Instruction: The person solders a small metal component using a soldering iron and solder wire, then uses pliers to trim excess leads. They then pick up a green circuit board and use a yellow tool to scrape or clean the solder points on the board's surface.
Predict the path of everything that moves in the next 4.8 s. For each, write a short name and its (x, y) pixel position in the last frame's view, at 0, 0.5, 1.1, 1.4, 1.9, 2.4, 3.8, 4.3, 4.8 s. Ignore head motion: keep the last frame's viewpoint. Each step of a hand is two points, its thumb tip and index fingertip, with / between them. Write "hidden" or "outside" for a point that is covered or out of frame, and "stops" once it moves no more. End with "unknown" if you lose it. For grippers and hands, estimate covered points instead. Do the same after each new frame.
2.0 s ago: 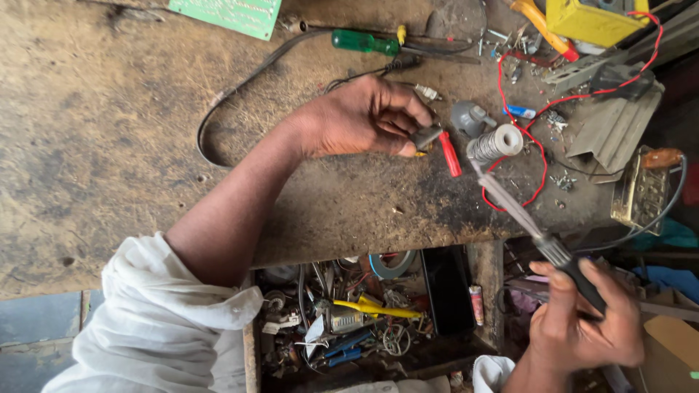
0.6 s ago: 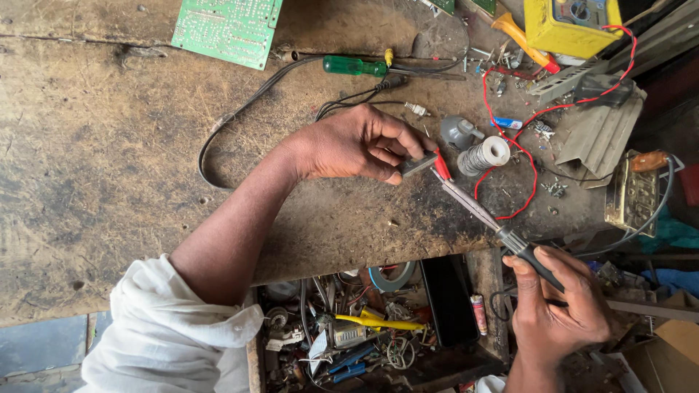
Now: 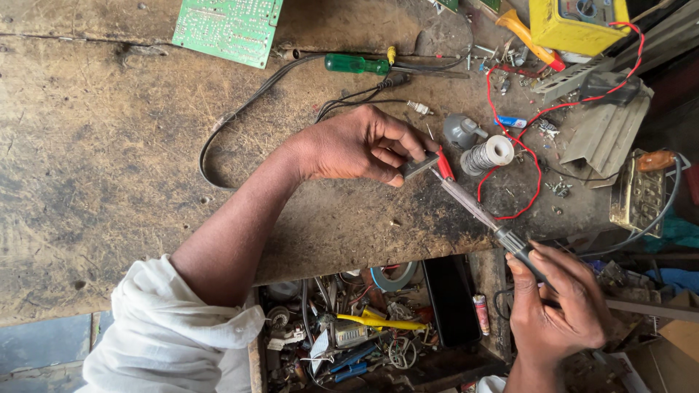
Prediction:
soldering iron with dark handle: (503, 235) (503, 234) (478, 268) (465, 270) (442, 287) (434, 329) (434, 330) (409, 348) (409, 372)
small rectangular metal component with pins: (421, 165) (418, 164) (383, 190) (371, 194) (348, 208) (334, 246) (342, 249) (323, 263) (302, 288)
left hand: (398, 184)/(422, 162) (396, 186)/(422, 161) (362, 210)/(389, 186) (350, 215)/(377, 191) (324, 232)/(354, 205) (310, 270)/(340, 239) (319, 273)/(347, 242) (300, 285)/(330, 256) (279, 311)/(309, 284)
right hand: (516, 254)/(536, 252) (515, 254)/(537, 251) (493, 289)/(515, 290) (479, 293)/(503, 292) (454, 313)/(475, 315) (447, 356)/(473, 361) (447, 354)/(465, 358) (425, 371)/(444, 376) outside

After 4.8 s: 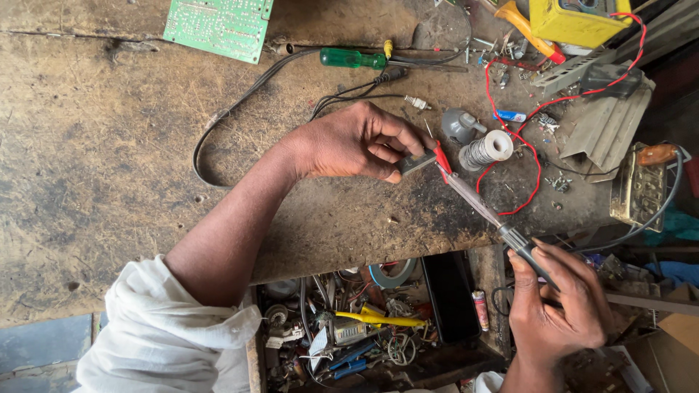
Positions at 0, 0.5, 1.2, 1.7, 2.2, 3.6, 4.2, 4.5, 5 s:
soldering iron with dark handle: (506, 231) (501, 237) (496, 264) (497, 274) (494, 278) (533, 331) (536, 330) (537, 325) (540, 320)
small rectangular metal component with pins: (416, 163) (410, 169) (406, 195) (408, 205) (405, 210) (431, 245) (424, 233) stops
left hand: (396, 183)/(422, 159) (388, 190)/(416, 166) (385, 214)/(413, 190) (388, 225)/(415, 202) (385, 229)/(411, 205) (409, 267)/(451, 233) (420, 251)/(442, 222) (425, 224)/(435, 217) (431, 216)/(445, 218)
right hand: (516, 253)/(539, 254) (512, 256)/(534, 256) (509, 288)/(531, 290) (511, 296)/(533, 298) (507, 302)/(531, 302) (549, 353)/(568, 355) (552, 354)/(569, 354) (552, 349)/(568, 349) (554, 341)/(571, 343)

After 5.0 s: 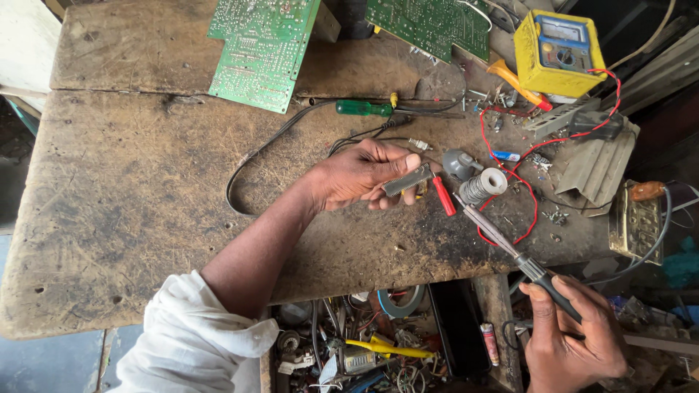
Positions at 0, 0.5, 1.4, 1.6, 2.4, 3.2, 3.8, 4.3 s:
soldering iron with dark handle: (523, 262) (618, 258) (515, 160) (515, 161) (508, 168) (503, 168) (542, 229) (503, 257)
small rectangular metal component with pins: (407, 180) (423, 175) (431, 199) (429, 198) (418, 195) (415, 199) (405, 190) (407, 189)
left hand: (415, 163)/(430, 173) (417, 200)/(445, 160) (417, 238)/(454, 183) (416, 236)/(453, 182) (403, 235)/(442, 178) (399, 238)/(442, 183) (393, 227)/(433, 171) (392, 223)/(432, 172)
right hand: (537, 281)/(553, 280) (610, 303)/(612, 297) (443, 203)/(471, 197) (441, 203)/(473, 195) (443, 210)/(469, 204) (440, 211)/(464, 209) (543, 255)/(549, 241) (525, 278)/(542, 278)

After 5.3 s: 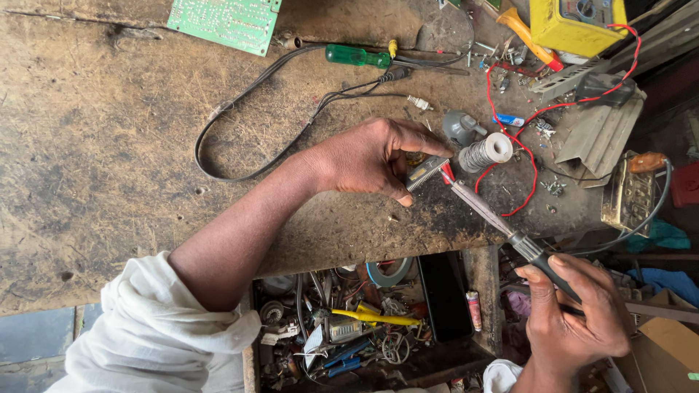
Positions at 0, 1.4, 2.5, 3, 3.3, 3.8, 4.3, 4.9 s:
soldering iron with dark handle: (518, 239) (510, 249) (496, 251) (499, 260) (495, 258) (494, 259) (484, 263) (478, 269)
small rectangular metal component with pins: (426, 172) (411, 178) (406, 182) (407, 188) (407, 187) (408, 187) (406, 187) (403, 190)
left hand: (406, 208)/(457, 155) (390, 211)/(444, 161) (384, 217)/(437, 166) (386, 222)/(437, 171) (385, 222)/(436, 172) (385, 223)/(435, 172) (385, 222)/(432, 172) (381, 225)/(427, 174)
right hand: (533, 260)/(557, 263) (531, 271)/(550, 270) (516, 271)/(532, 268) (519, 280)/(537, 277) (514, 281)/(536, 275) (512, 279)/(533, 277) (504, 284)/(524, 278) (493, 291)/(517, 288)

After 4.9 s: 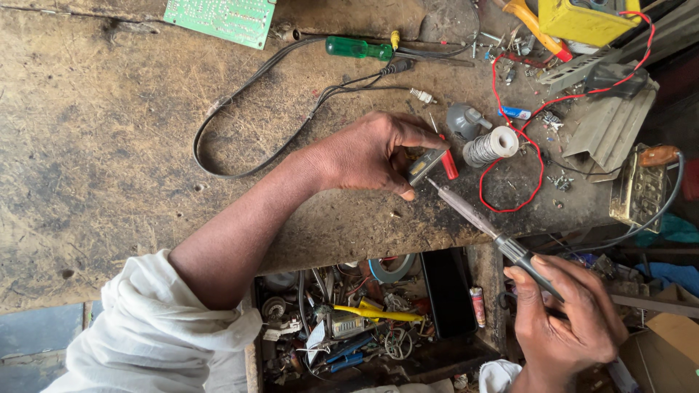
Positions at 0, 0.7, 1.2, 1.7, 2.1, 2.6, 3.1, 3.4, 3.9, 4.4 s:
soldering iron with dark handle: (502, 242) (502, 246) (501, 246) (501, 247) (499, 247) (499, 249) (496, 252) stops
right hand: (518, 264)/(544, 260) (519, 265)/(542, 263) (520, 268)/(543, 262) (519, 265)/(542, 263) (518, 267)/(542, 262) (516, 270)/(540, 266) (513, 272)/(539, 266) stops

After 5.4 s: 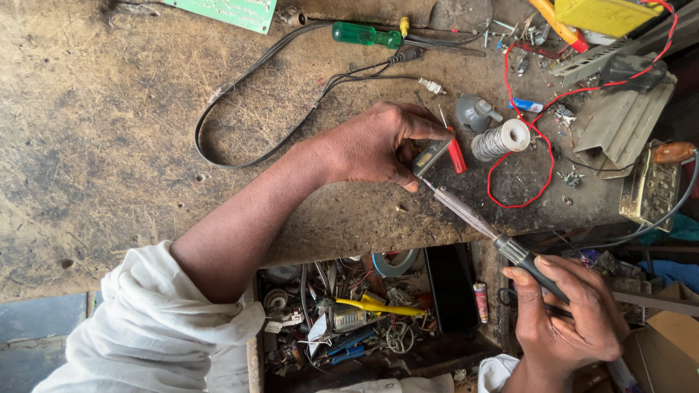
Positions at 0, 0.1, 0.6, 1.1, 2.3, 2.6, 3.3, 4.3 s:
soldering iron with dark handle: (502, 242) (502, 243) (500, 242) (503, 249) (507, 246) (508, 246) (666, 254) hidden
small rectangular metal component with pins: (431, 156) (431, 157) (432, 157) (431, 161) (430, 164) (432, 164) (433, 144) (448, 116)
left hand: (409, 190)/(458, 137) (409, 191)/(457, 138) (409, 192)/(456, 138) (409, 195)/(456, 144) (407, 201)/(456, 147) (411, 197)/(457, 147) (425, 180)/(467, 126) (449, 140)/(451, 81)
right hand: (519, 264)/(546, 258) (519, 263)/(545, 259) (518, 264)/(544, 257) (519, 270)/(544, 268) (521, 268)/(549, 264) (524, 265)/(553, 263) (677, 281)/(698, 279) (642, 210)/(670, 199)

